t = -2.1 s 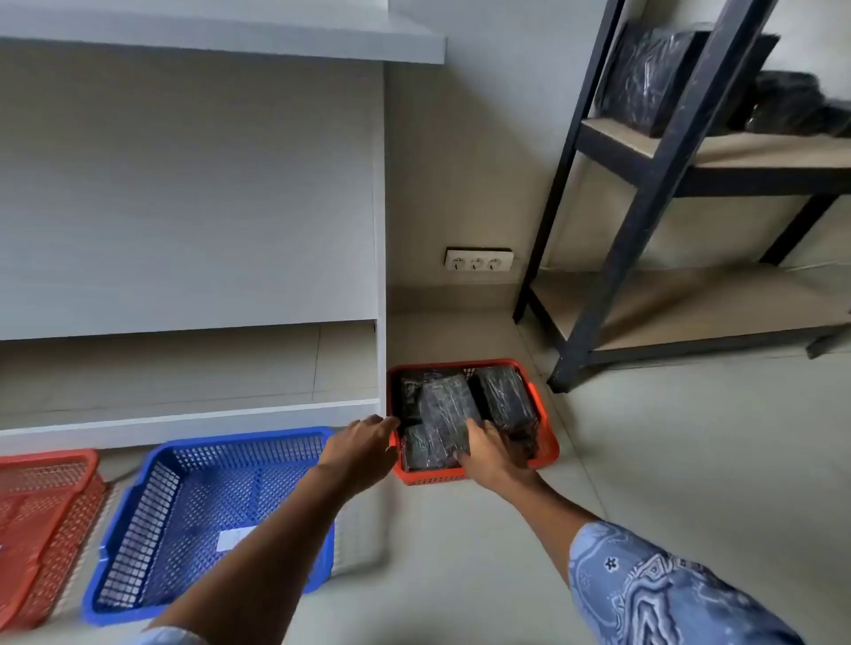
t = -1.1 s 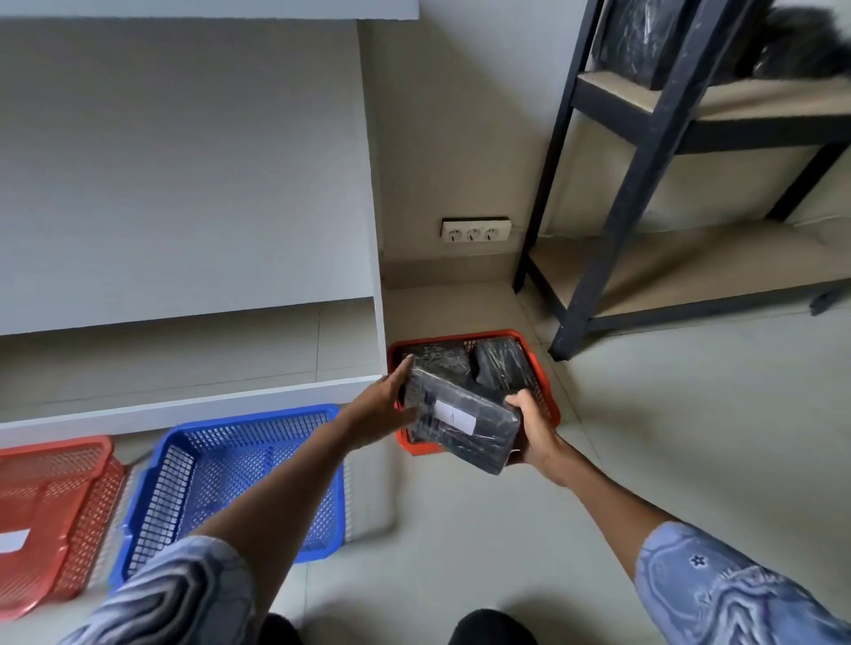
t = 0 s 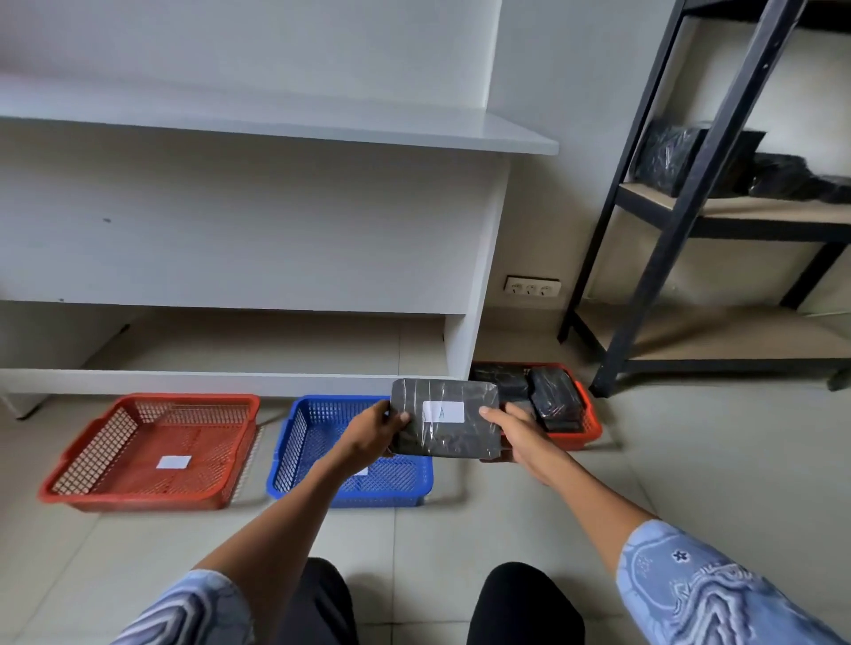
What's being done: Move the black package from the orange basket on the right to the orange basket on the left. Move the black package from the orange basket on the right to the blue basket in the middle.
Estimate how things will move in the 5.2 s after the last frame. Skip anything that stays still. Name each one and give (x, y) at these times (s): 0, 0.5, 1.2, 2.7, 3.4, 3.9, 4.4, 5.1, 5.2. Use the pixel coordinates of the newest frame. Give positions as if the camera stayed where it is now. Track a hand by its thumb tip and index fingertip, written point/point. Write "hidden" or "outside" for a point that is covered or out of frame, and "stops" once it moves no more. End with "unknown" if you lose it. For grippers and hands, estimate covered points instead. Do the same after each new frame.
black wrapped package labeled A: (445, 418) (358, 415) (192, 443) (129, 437) stops
left hand: (408, 413)/(406, 419) (318, 430)/(307, 419) (135, 451)/(133, 448) (149, 468)/(120, 443) (140, 466)/(119, 442) (281, 410)/(285, 391) (469, 410)/(474, 392) (484, 416)/(489, 406) (482, 416)/(487, 405)
right hand: (479, 413)/(477, 413) (387, 409)/(394, 407) (230, 440)/(236, 431) (219, 446)/(209, 438) (221, 443)/(209, 432) (342, 410)/(337, 398) (521, 419)/(517, 415) (512, 413)/(535, 403) (511, 413)/(529, 410)

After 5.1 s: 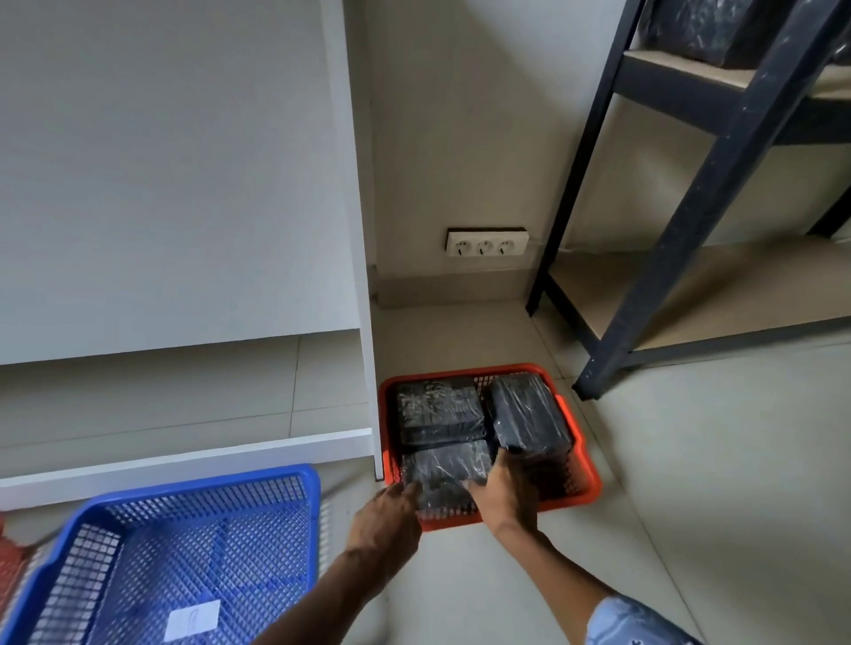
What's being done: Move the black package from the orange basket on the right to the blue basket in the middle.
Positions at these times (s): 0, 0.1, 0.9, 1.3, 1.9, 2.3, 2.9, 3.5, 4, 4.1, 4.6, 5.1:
black wrapped package labeled B: (445, 475) (446, 476) (458, 487) (454, 488) (374, 526) (290, 553) (246, 578) (280, 547) (265, 556) stops
left hand: (411, 507)/(421, 480) (408, 507)/(418, 479) (422, 514)/(418, 461) (397, 479)/(409, 459) (259, 546)/(267, 520) (148, 579)/(165, 554) outside (217, 622)/(224, 594) (255, 555)/(256, 529) (299, 543)/(303, 507) (420, 519)/(455, 499) (424, 514)/(455, 491)
right hand: (462, 479)/(498, 451) (459, 480)/(489, 464) (489, 459)/(492, 466) (496, 458)/(499, 441) (415, 522)/(439, 482) (330, 557)/(331, 546) (274, 596)/(286, 570) (289, 582)/(296, 555) (361, 551)/(358, 534) (403, 537)/(399, 523) (512, 463)/(518, 430) (516, 455)/(513, 422)

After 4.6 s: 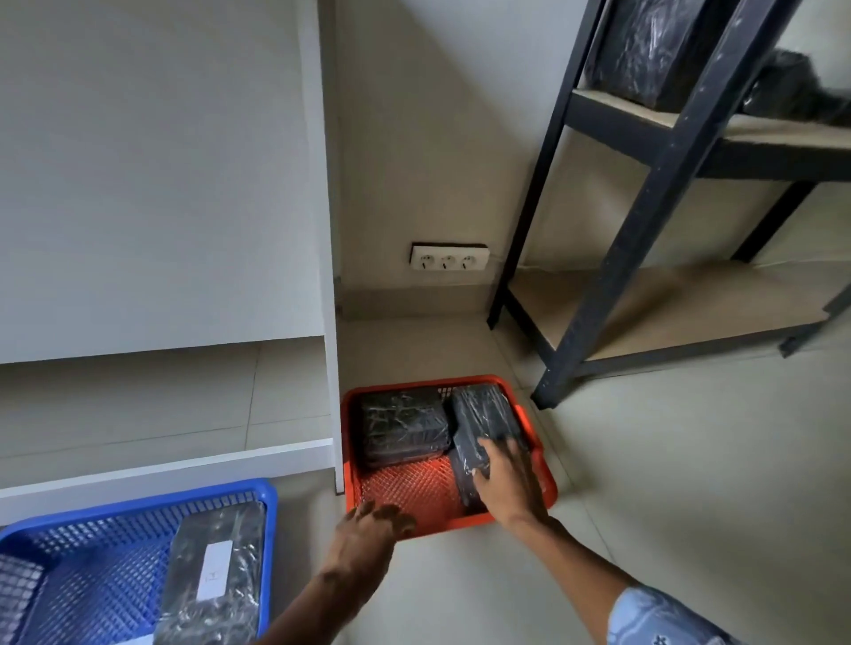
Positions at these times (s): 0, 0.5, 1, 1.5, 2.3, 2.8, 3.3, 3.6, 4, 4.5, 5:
black wrapped package labeled B: (485, 423) (488, 419) (499, 467) (480, 505) (278, 613) outside outside (53, 622) (62, 612) (75, 589) (75, 592)
left hand: (383, 528)/(419, 507) (387, 523)/(419, 498) (390, 586)/(425, 561) (408, 553)/(418, 511) outside/(117, 631) outside outside outside/(5, 624) outside/(42, 593) outside/(69, 579) outside/(252, 589)
right hand: (474, 469)/(480, 436) (478, 462)/(476, 429) (480, 516)/(495, 477) (539, 490)/(515, 499) (309, 616)/(333, 583) outside outside/(133, 606) outside/(154, 602) outside/(161, 627) outside/(177, 632) (299, 605)/(281, 582)

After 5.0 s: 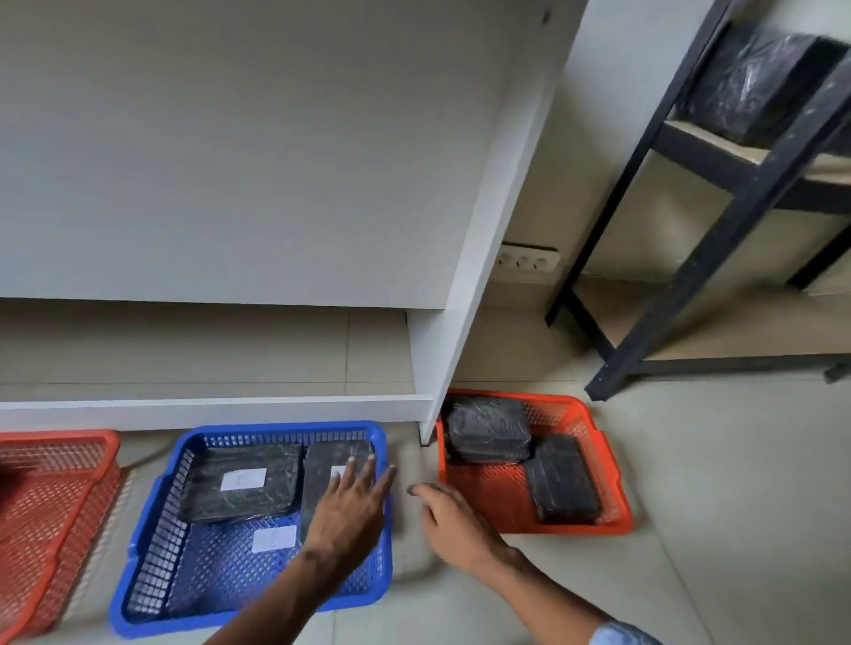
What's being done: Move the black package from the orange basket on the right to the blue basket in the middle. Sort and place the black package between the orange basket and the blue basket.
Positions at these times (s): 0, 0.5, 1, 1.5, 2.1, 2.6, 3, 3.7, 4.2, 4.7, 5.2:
black wrapped package labeled A: (562, 477) (571, 472) (570, 465) (575, 475) (524, 517) (417, 455) (261, 507) (48, 545) outside (21, 497) (33, 490)
left hand: (356, 550)/(380, 497) (456, 577)/(477, 547) (467, 569)/(488, 541) (528, 471)/(520, 434) (505, 459)/(498, 419) (397, 518)/(364, 471) (190, 560)/(197, 461) outside outside outside outside
right hand: (428, 508)/(409, 492) (562, 497)/(561, 472) (560, 482)/(576, 452) (624, 448)/(585, 467) (547, 477)/(531, 463) (437, 472)/(427, 466) (296, 601)/(296, 433) (66, 600)/(73, 477) outside/(7, 469) (13, 537)/(23, 476) (54, 541)/outside

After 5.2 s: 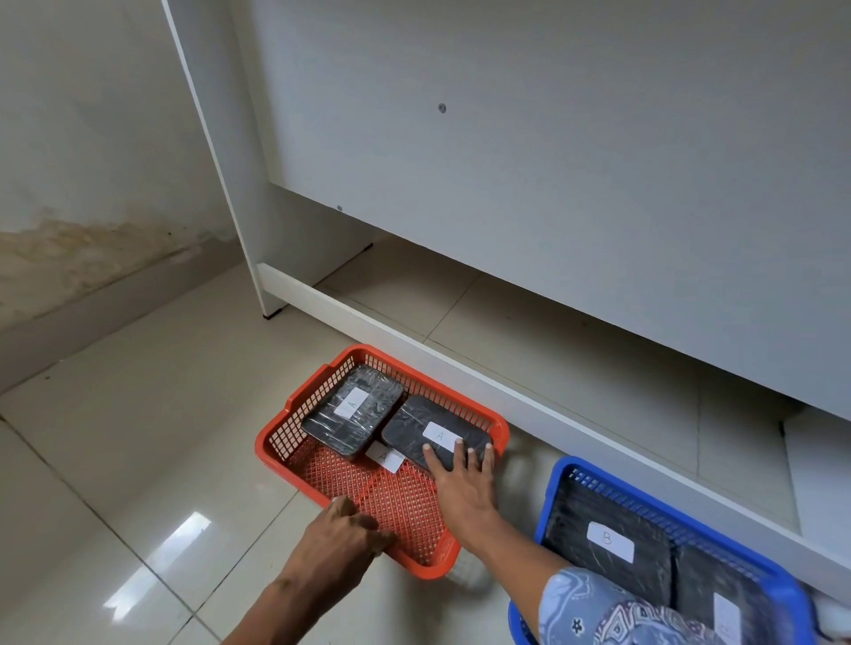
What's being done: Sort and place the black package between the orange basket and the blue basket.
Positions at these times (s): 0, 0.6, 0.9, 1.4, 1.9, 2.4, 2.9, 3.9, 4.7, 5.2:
left hand: (386, 565)/(385, 555) (420, 536)/(445, 520) (613, 587)/(645, 570) outside outside outside outside outside outside (687, 644)/(687, 601)
right hand: (454, 497)/(430, 435) (516, 491)/(508, 440) (731, 606)/(710, 536) outside outside outside outside outside outside outside

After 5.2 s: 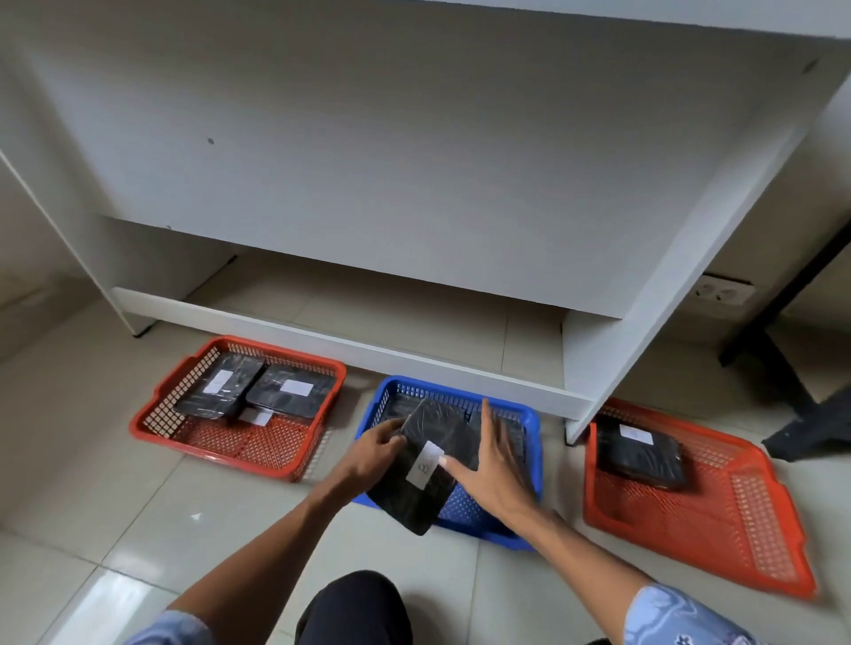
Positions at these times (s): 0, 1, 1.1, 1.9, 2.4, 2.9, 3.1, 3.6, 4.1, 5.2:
black wrapped package labeled B: (424, 465) (411, 469) stops
black wrapped package labeled A: (641, 452) (641, 452) (641, 452) (641, 452) (641, 452) (640, 449) (647, 455) (660, 450) (432, 425) (241, 422)
left hand: (403, 438)/(412, 421) (405, 502)/(422, 436) (407, 505)/(426, 462) (424, 476)/(431, 468) (583, 486)/(600, 465) (613, 495)/(614, 473) (615, 496)/(616, 473) (625, 445)/(591, 421) (390, 425)/(384, 400) (205, 419)/(196, 408)
right hand: (440, 454)/(488, 397) (466, 465)/(466, 474) (466, 477)/(469, 475) (482, 480)/(485, 465) (641, 476)/(637, 459) (656, 460)/(670, 475) (666, 474)/(679, 478) (684, 473)/(700, 473) (469, 434)/(481, 432) (297, 434)/(306, 402)

